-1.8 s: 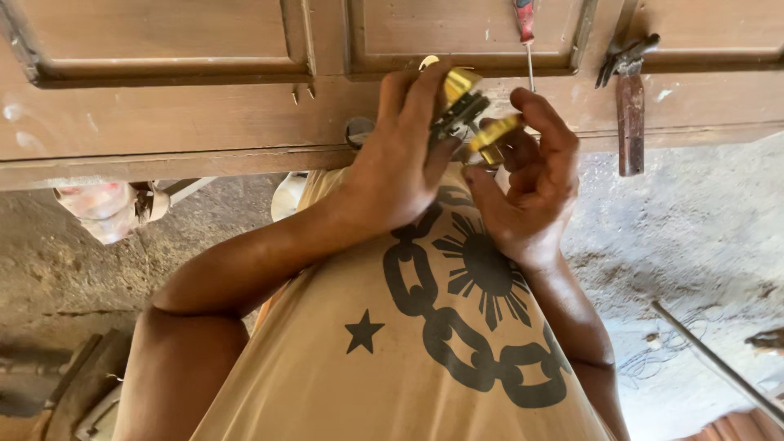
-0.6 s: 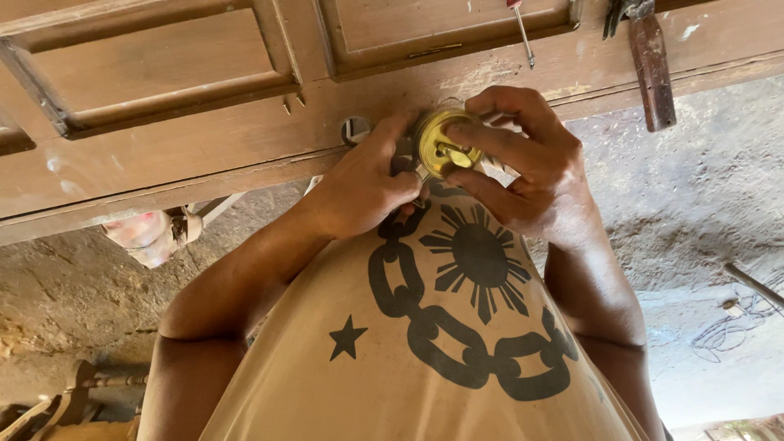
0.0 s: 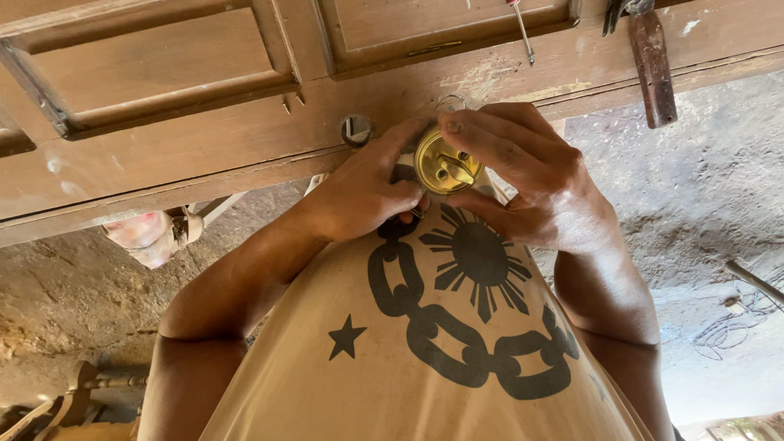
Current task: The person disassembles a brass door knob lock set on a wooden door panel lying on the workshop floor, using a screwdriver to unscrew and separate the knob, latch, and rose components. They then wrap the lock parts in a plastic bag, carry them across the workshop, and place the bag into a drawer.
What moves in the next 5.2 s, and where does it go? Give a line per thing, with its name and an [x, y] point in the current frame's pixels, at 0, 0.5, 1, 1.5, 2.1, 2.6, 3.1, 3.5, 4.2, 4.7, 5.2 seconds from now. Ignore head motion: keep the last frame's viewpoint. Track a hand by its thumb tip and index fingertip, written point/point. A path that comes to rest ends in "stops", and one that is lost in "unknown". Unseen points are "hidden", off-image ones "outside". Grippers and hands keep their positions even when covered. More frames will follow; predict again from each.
brass lock body with key and latch: [413, 159] [420, 154] [390, 158] [372, 161] [330, 188] [293, 216] [244, 169] [243, 173] [265, 156] [297, 164] [276, 196]
round brass thumb-turn plate: [448, 160] [457, 156] [423, 160] [399, 163] [283, 191] [245, 218] [216, 175] [216, 183] [273, 169] [304, 178] [299, 221]
long brass screw: hidden hidden hidden hidden hidden hidden hidden [363, 113] [384, 114] [318, 229] [303, 247]
left hand: [418, 191]/[431, 123] [439, 186]/[439, 114] [409, 183]/[411, 117] [388, 183]/[392, 124] [268, 203]/[356, 157] [237, 233]/[322, 187] [219, 198]/[256, 150] [213, 202]/[252, 152] [272, 190]/[251, 137] [301, 201]/[276, 143] [289, 226]/[240, 189]
right hand: [446, 203]/[450, 126] [454, 204]/[466, 124] [422, 204]/[422, 134] [398, 206]/[395, 140] [408, 236]/[424, 165] [360, 254]/[360, 198] [417, 119]/[415, 97] [379, 113]/[368, 96] [395, 113]/[399, 108] [340, 240]/[321, 230] [328, 270]/[314, 264]

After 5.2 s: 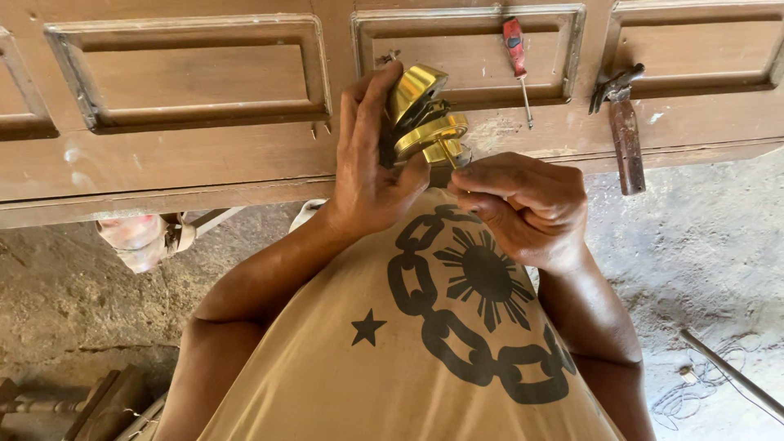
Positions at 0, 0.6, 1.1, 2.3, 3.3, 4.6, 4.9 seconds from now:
brass lock body with key and latch: [415, 98] [457, 136] [467, 163] [441, 167] [444, 129] [442, 104] [447, 113]
round brass thumb-turn plate: [432, 135] [472, 187] [474, 212] [447, 207] [461, 166] [451, 103] [455, 112]
red-handled screwdriver: [517, 64] [517, 64] [517, 64] [517, 64] [517, 64] [590, 116] [583, 136]
long brass screw: [448, 156] [493, 208] [482, 230] hidden [480, 178] [462, 99] [466, 109]
left hand: [406, 149]/[387, 73] [469, 192]/[434, 100] [474, 206]/[443, 136] [447, 211]/[424, 140] [445, 177]/[434, 98] [443, 115]/[445, 86] [452, 126]/[453, 97]
right hand: [468, 191]/[462, 175] [485, 220]/[507, 211] [484, 232]/[507, 227] [478, 217]/[493, 206] [481, 183]/[533, 145] [600, 126]/[658, 107] [585, 145]/[646, 137]

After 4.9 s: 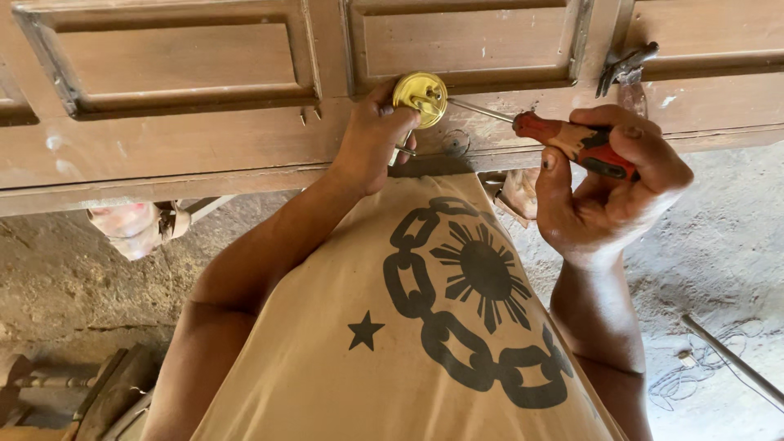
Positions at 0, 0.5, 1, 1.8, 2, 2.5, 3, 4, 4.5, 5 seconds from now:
brass lock body with key and latch: [412, 100] [423, 102] [413, 97] [393, 93] [393, 90] [394, 87] [385, 76] [399, 54] [360, 50] [376, 48]
round brass thumb-turn plate: [420, 99] [432, 104] [423, 100] [406, 103] [405, 100] [406, 98] [396, 87] [415, 76] [388, 90] [406, 104]
red-handled screwdriver: [551, 132] [554, 139] [532, 140] [503, 155] [506, 147] [508, 163] [519, 160] [550, 149] [543, 195] [563, 229]
long brass screw: [434, 96] [447, 101] [440, 97] [421, 105] [420, 101] [423, 105] [416, 94] [433, 81] [416, 100] [433, 120]
left hand: [416, 116]/[420, 81] [427, 122]/[426, 80] [418, 118]/[411, 79] [399, 118]/[381, 69] [394, 121]/[382, 73] [403, 110]/[385, 49] [387, 105]/[372, 43] [404, 96]/[384, 23] [376, 104]/[339, 13] [398, 120]/[347, 15]
right hand: [556, 143]/[624, 136] [562, 152]/[627, 146] [540, 150]/[580, 137] [517, 170]/[556, 123] [516, 187]/[544, 137] [514, 188]/[553, 144] [533, 172]/[618, 154] [556, 175]/[694, 123] [568, 214]/[664, 191] [605, 284]/[683, 270]

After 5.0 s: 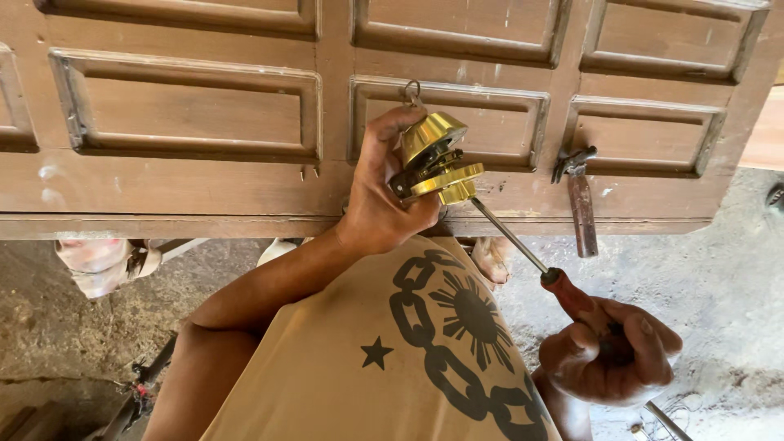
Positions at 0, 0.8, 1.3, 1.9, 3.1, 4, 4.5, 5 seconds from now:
brass lock body with key and latch: [431, 142] [424, 158] [425, 161] [435, 159] [458, 178] [461, 178] [465, 175] [467, 173]
round brass thumb-turn plate: [448, 181] [449, 187] [449, 186] [459, 182] [480, 200] [483, 199] [488, 195] [489, 191]
red-handled screwdriver: [557, 282] [553, 273] [547, 265] [552, 259] [568, 261] [558, 266] [559, 260] [558, 257]
long brass screw: [468, 195] [466, 197] [468, 196] [477, 190] [495, 207] [498, 205] [501, 202] [500, 198]
left hand: [437, 191]/[418, 120] [448, 200]/[409, 126] [447, 197]/[409, 130] [456, 192]/[421, 126] [476, 210]/[450, 148] [484, 206]/[449, 150] [483, 204]/[455, 148] [491, 197]/[460, 144]
right hand: [592, 324]/[644, 315] [588, 321]/[654, 277] [569, 304]/[688, 286] [577, 287]/[663, 271] [609, 293]/[678, 276] [615, 301]/[641, 269] [602, 278]/[664, 254] [601, 278]/[651, 242]

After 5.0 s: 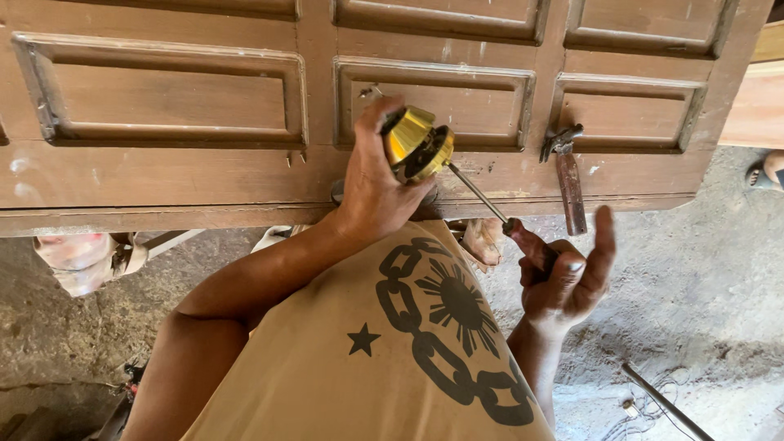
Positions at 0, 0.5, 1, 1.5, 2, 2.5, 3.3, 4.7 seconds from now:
brass lock body with key and latch: [410, 137] [403, 138] [392, 135] [383, 127] [379, 132] [374, 134] [384, 138] [382, 133]
round brass thumb-turn plate: [435, 157] [428, 156] [416, 154] [407, 140] [400, 143] [393, 145] [387, 137] [384, 131]
red-handled screwdriver: [516, 230] [502, 226] [470, 232] [468, 211] [471, 209] [464, 203] [482, 153] [407, 146]
long brass screw: [447, 164] [442, 162] [431, 161] [422, 147] [415, 149] [408, 148] [389, 130] [385, 123]
left hand: [442, 166]/[396, 102] [427, 169]/[387, 102] [418, 168]/[371, 100] [406, 156]/[372, 95] [402, 158]/[369, 104] [397, 155]/[362, 104] [368, 132]/[388, 122] [352, 107]/[392, 123]
right hand: [558, 250]/[611, 210] [548, 251]/[567, 217] [533, 247]/[585, 206] [525, 239]/[573, 199] [522, 219]/[587, 190] [525, 207]/[542, 176] [479, 171]/[491, 158] [415, 168]/[402, 157]

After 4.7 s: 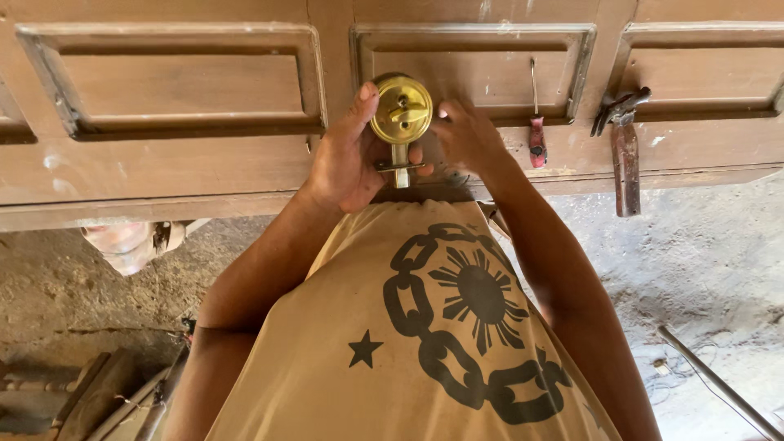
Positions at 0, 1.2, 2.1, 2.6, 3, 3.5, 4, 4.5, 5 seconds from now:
brass lock body with key and latch: [399, 113] [443, 143] [462, 188] [464, 194] [466, 196] [478, 209] [468, 205] [475, 186] [470, 182]
round brass thumb-turn plate: [402, 110] [452, 154] [497, 212] [499, 216] [499, 219] [509, 235] [505, 229] [509, 207] [502, 198]
long brass screw: [403, 99] [457, 145] hidden hidden hidden hidden hidden hidden hidden
long brass screw: hidden [467, 184] hidden hidden hidden hidden hidden hidden [508, 213]
left hand: [362, 82]/[412, 97] [402, 125]/[448, 115] [465, 227]/[443, 137] [468, 233]/[434, 156] [473, 237]/[432, 165] [482, 246]/[447, 179] [479, 247]/[438, 171] [468, 232]/[446, 139] [467, 225]/[446, 130]
right hand: [442, 139]/[428, 125] [476, 190]/[489, 190] [544, 200]/[547, 198] [542, 214]/[547, 209] [533, 210]/[542, 208] [531, 212]/[555, 195] [540, 216]/[562, 211] [533, 217]/[549, 195] [525, 209]/[556, 190]

